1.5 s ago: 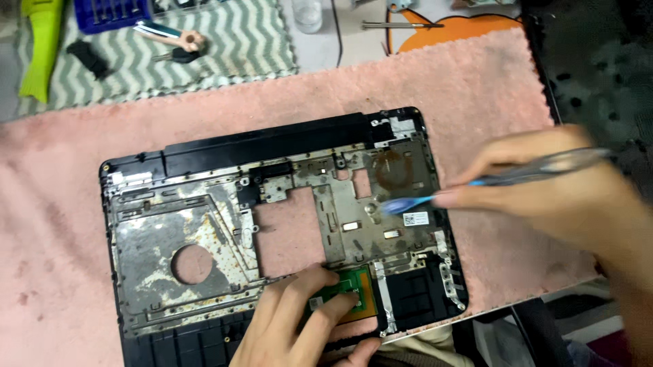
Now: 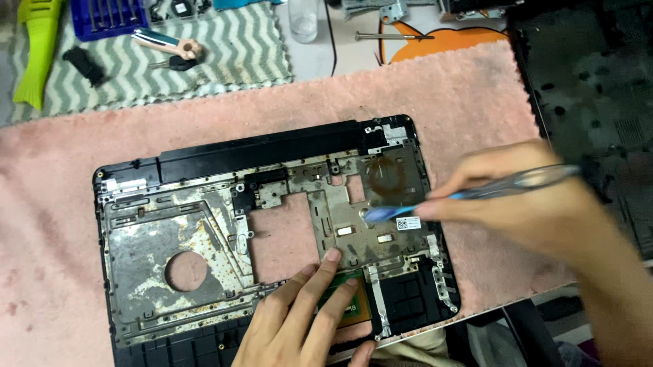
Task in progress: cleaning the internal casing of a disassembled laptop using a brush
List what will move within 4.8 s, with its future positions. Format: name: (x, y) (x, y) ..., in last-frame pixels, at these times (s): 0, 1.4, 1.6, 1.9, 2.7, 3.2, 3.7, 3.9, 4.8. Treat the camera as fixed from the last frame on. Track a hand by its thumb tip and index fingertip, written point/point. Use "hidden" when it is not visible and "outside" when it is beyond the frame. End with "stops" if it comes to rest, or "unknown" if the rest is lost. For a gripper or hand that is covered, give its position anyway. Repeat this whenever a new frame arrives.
blue and grey toothbrush: (471, 193) (509, 123) (513, 123) (518, 153) (488, 167) (459, 167) (445, 154) (433, 161) (393, 150)
right hand: (428, 214)/(437, 207) (462, 153)/(452, 148) (470, 176)/(456, 168) (484, 189)/(469, 189) (444, 177)/(436, 175) (421, 179)/(407, 182) (399, 170)/(397, 168) (382, 180)/(383, 175) (351, 176)/(350, 169)

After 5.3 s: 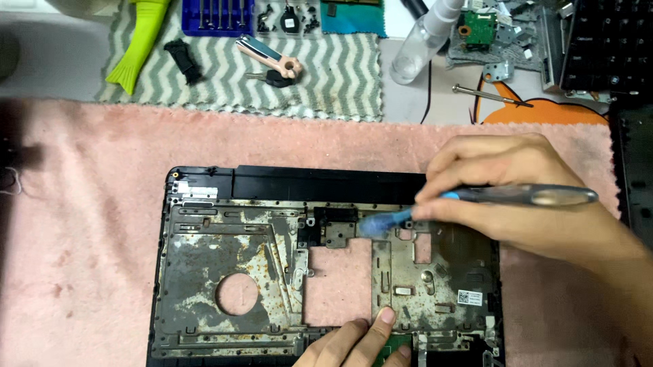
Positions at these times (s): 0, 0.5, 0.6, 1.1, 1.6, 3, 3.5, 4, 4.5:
blue and grey toothbrush: (471, 195) (516, 192) (532, 192) (570, 216) (564, 203) (544, 257) (551, 263) (547, 255) (567, 268)
left hand: (405, 343)/(406, 343) (400, 346)/(407, 345) (401, 347)/(404, 344) (391, 357)/(397, 346) (363, 349)/(358, 316) (371, 347)/(361, 337) (381, 354)/(387, 339) (382, 348)/(392, 334) (386, 342)/(399, 330)
right hand: (415, 221)/(414, 217) (457, 211)/(456, 208) (471, 209)/(473, 209) (504, 225)/(505, 221) (515, 217)/(523, 216) (502, 226)/(501, 240) (524, 232)/(538, 262) (527, 233)/(542, 263) (531, 233)/(528, 243)

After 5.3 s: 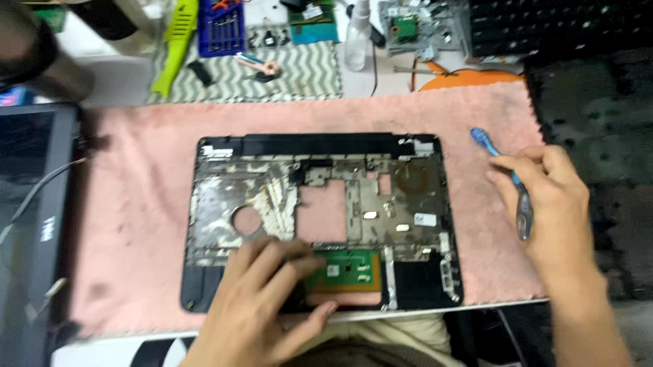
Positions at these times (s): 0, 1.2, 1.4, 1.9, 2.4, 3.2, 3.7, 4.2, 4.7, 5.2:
blue and grey toothbrush: (513, 178) (505, 193) (508, 197) (498, 199) stops
black laptop palmrest casing: (321, 217) (321, 217) (314, 223) (334, 164) (284, 191) (328, 189) (323, 194) stops
small clear spray bottle: (358, 37) (358, 37) (358, 37) (358, 37) (358, 37) (358, 37) (358, 37) (362, 24) (384, 83) (325, 236)
left hand: (335, 304)/(321, 263) (365, 332)/(346, 249) (369, 337)/(358, 244) (309, 300)/(303, 214) (110, 250)/(163, 260) (307, 268)/(347, 275) (176, 314)/(293, 283) (147, 227)/(182, 240) (144, 221)/(164, 226) (350, 251)/(362, 199)
right hand: (492, 176)/(494, 160) (500, 251)/(488, 242) (502, 252)/(493, 243) (521, 251)/(505, 248) (535, 235)/(464, 203) (453, 134)/(429, 121) (403, 80)/(425, 20) (340, 34)/outside (354, 85)/(355, 31) (351, 233)/(320, 187)

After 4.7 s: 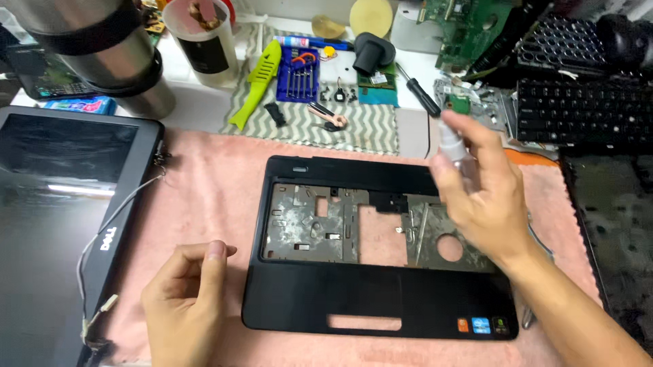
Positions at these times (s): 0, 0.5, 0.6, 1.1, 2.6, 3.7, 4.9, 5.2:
blue and grey toothbrush: (537, 267) (537, 267) (537, 267) (596, 272) outside outside outside outside
small clear spray bottle: (458, 158) (394, 290) (403, 278) outside outside outside outside outside
left hand: (217, 247)/(231, 254) (449, 314)/(443, 262) (456, 304)/(460, 287) outside outside outside outside outside
right hand: (443, 160)/(451, 117) (451, 297)/(412, 247) (502, 264)/(473, 238) (592, 270)/(596, 256) outside outside outside outside

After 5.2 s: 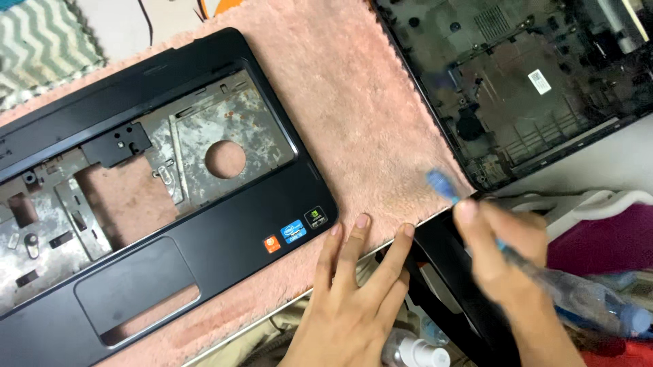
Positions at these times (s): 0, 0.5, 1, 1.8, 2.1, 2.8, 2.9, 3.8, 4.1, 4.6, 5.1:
blue and grey toothbrush: (505, 250) (467, 261) (485, 246) (499, 244) (493, 212) (498, 240) (486, 248) (498, 145) (393, 75) (377, 72) (377, 72)
small clear spray bottle: (410, 352) (407, 348) (403, 348) (408, 355) (399, 348) (364, 325) (377, 310) outside (263, 327) (231, 301) (258, 168)
left hand: (403, 310)/(402, 273) outside/(395, 275) outside/(392, 272) (405, 324)/(401, 274) (388, 308)/(408, 263) (385, 364)/(380, 235) (388, 344)/(386, 228) (375, 332)/(405, 290) (314, 326)/(293, 354) outside/(271, 263) outside
right hand: (454, 213)/(482, 256) (426, 225)/(447, 261) (440, 210)/(455, 250) (464, 197)/(470, 245) (489, 185)/(515, 253) (458, 191)/(455, 254) (441, 205)/(442, 259) (447, 117)/(444, 119) (386, 71)/(367, 50) (210, 323)/(227, 198) (248, 162)/(230, 132)

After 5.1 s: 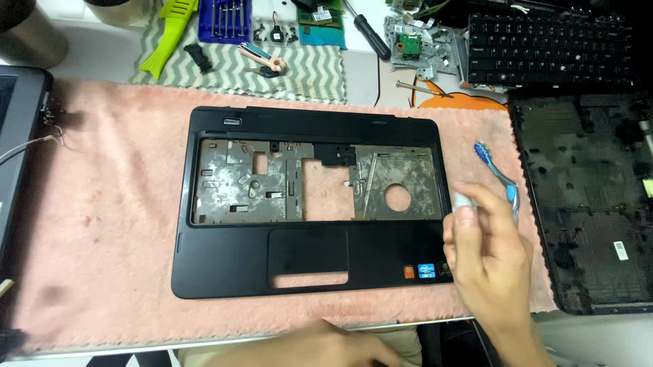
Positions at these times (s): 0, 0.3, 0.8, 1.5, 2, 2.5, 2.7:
small clear spray bottle: (465, 219) (476, 206) (440, 136) (252, 131) (402, 207) (506, 259) (537, 259)
left hand: outside/(401, 364) (211, 191)/(239, 177) (84, 107)/(135, 91) (47, 107)/(117, 88) (35, 107)/(120, 87) (46, 109)/(126, 90) (77, 107)/(140, 93)
right hand: (463, 213)/(453, 189) (472, 199)/(466, 172) (434, 132)/(426, 114) (242, 133)/(232, 118) (277, 249)/(255, 227) (491, 256)/(495, 236) (529, 257)/(534, 222)

